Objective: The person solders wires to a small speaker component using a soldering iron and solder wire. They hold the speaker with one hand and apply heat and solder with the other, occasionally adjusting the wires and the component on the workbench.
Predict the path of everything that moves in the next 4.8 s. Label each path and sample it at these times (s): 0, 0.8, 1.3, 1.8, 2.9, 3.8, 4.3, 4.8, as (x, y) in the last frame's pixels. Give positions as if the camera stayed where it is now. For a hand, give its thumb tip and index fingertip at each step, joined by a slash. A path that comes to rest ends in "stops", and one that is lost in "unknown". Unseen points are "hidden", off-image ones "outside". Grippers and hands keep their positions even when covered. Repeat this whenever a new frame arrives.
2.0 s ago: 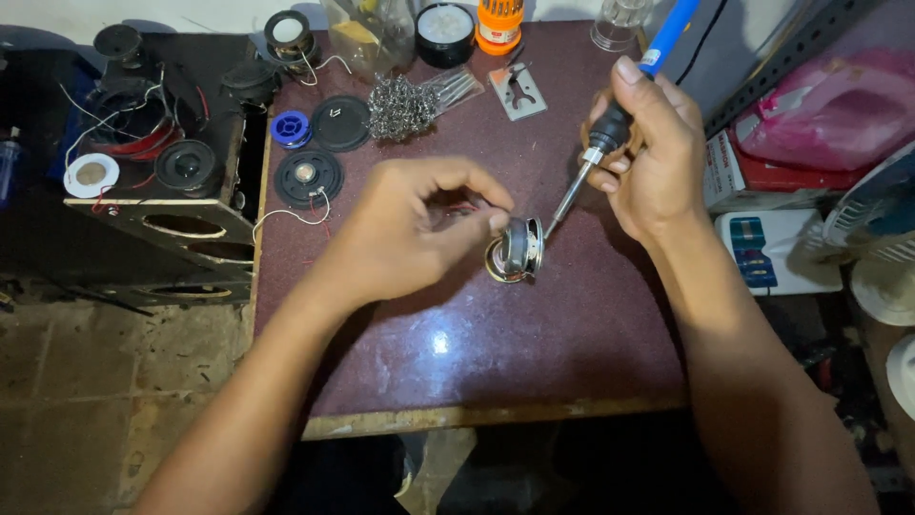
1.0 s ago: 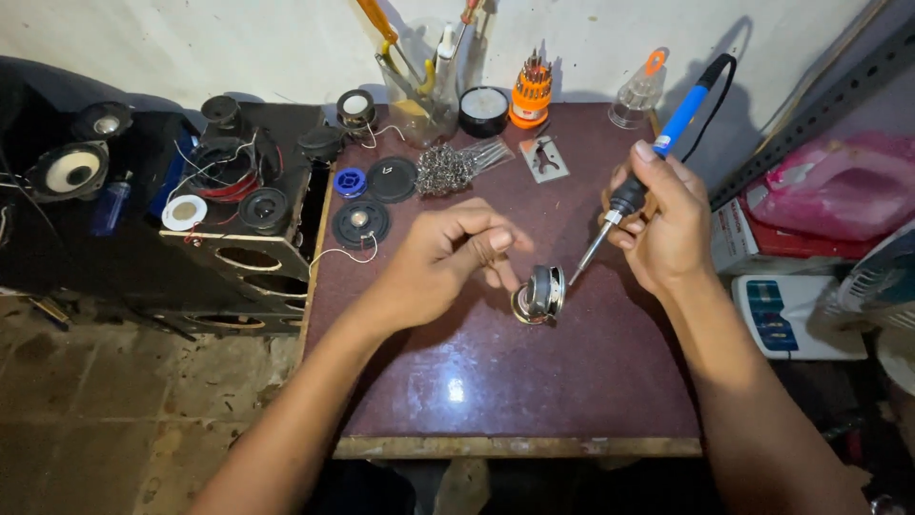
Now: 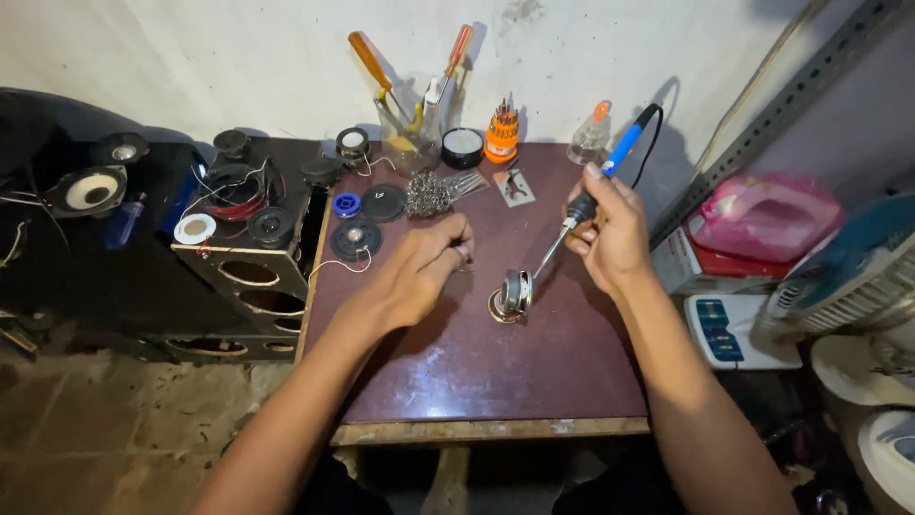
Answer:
blue-handled soldering iron: (592, 192) (587, 190) (583, 193) (577, 195) stops
short thin red wire: (460, 250) (491, 255) stops
left hand: (459, 256)/(469, 261) (506, 262)/(507, 264) stops
right hand: (589, 168)/(574, 198) (581, 172)/(570, 201) (577, 174)/(565, 202) (569, 175)/(558, 205) stops

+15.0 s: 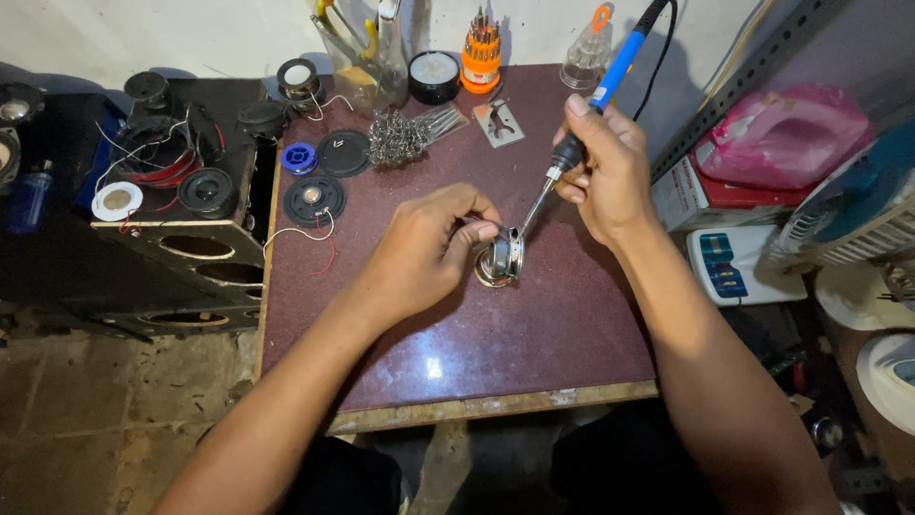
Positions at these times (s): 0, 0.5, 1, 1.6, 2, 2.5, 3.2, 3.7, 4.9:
blue-handled soldering iron: (580, 130) (579, 131) (579, 131) (579, 131) (579, 130) (609, 117) (617, 114) (570, 117) (557, 126)
short thin red wire: (475, 217) (476, 217) (475, 217) (475, 218) (475, 217) (433, 188) (384, 167) (370, 169) (404, 201)
left hand: (493, 228)/(495, 226) (495, 227)/(497, 225) (495, 226)/(499, 223) (489, 225)/(493, 229) (488, 224)/(492, 231) (465, 187)/(467, 184) (414, 155)/(410, 147) (404, 156)/(402, 148) (442, 185)/(445, 181)
right hand: (572, 93)/(556, 135) (570, 98)/(553, 139) (569, 95)/(553, 137) (571, 105)/(566, 138) (572, 105)/(564, 138) (618, 89)/(591, 129) (616, 88)/(591, 97) (566, 102)/(551, 104) (568, 107)/(556, 145)

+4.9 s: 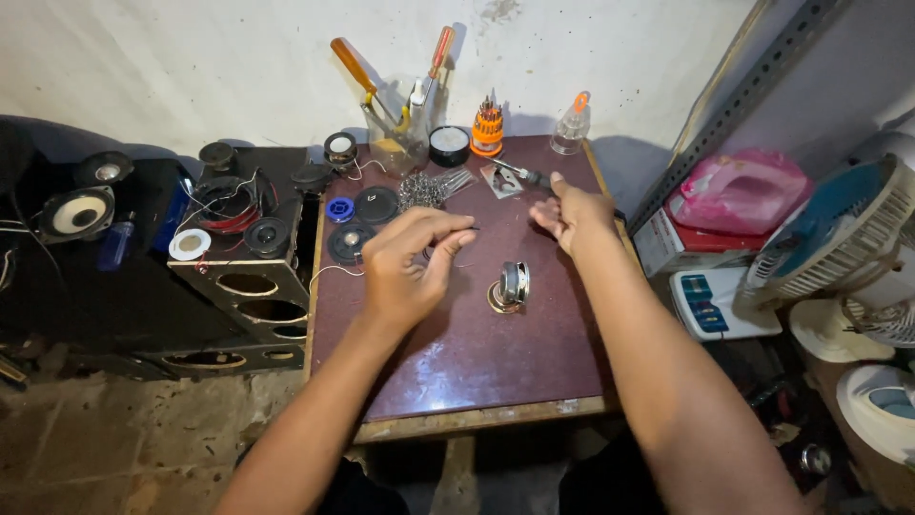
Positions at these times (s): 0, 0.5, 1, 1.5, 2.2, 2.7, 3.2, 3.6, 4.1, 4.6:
short thin red wire: (446, 237) (444, 234) (461, 237) (478, 250) (490, 270) (469, 316) (495, 268) (499, 268) (478, 256) hidden
left hand: (473, 227)/(476, 223) (473, 227)/(473, 219) (482, 234)/(484, 226) (495, 248)/(497, 249) (498, 273)/(493, 289) (479, 272)/(487, 283) (513, 269)/(518, 264) (513, 269)/(519, 263) (486, 255)/(489, 251) (499, 268)/(501, 262)
right hand: (559, 170)/(550, 199) (516, 220)/(508, 207) (501, 227)/(491, 227) (508, 240)/(502, 247) (504, 269)/(508, 274) (606, 220)/(608, 220) (604, 222)/(599, 237) (527, 262)/(525, 251) (525, 186)/(519, 187) (165, 267)/(159, 267)

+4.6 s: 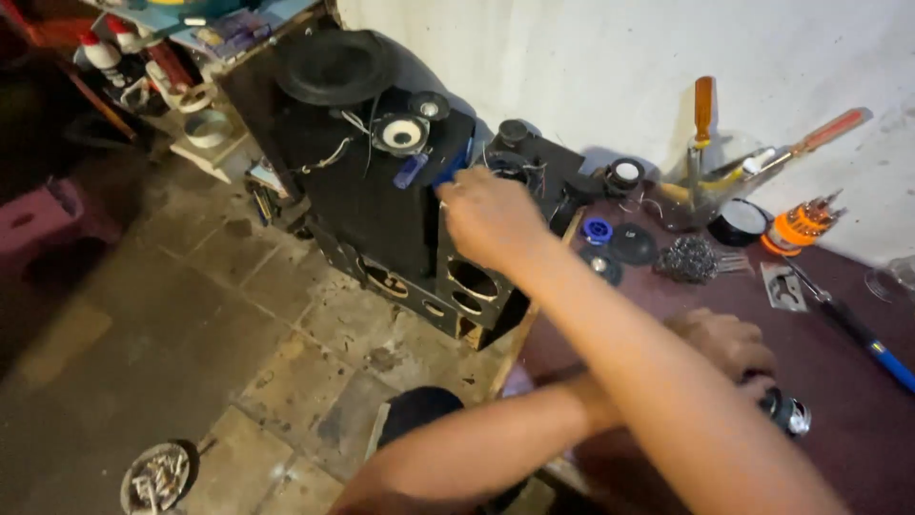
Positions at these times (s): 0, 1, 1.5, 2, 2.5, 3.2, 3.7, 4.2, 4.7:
translucent blue lighter: (412, 169) (694, 192) (910, 409) (872, 481) (838, 481) outside outside outside outside
left hand: (766, 383)/(764, 375) (778, 389)/(791, 370) (833, 382)/(852, 382) (868, 435)/(887, 433) (863, 438)/(870, 441) (871, 439)/(881, 441) (872, 443)/(882, 445) (874, 444)/(873, 455) (871, 435)/(880, 448)
right hand: (461, 209)/(453, 205) (740, 222)/(756, 209) (878, 422)/(887, 379) (908, 443)/(836, 482) (875, 426)/(799, 477) (889, 454)/(909, 443) (878, 450)/(899, 441) outside outside

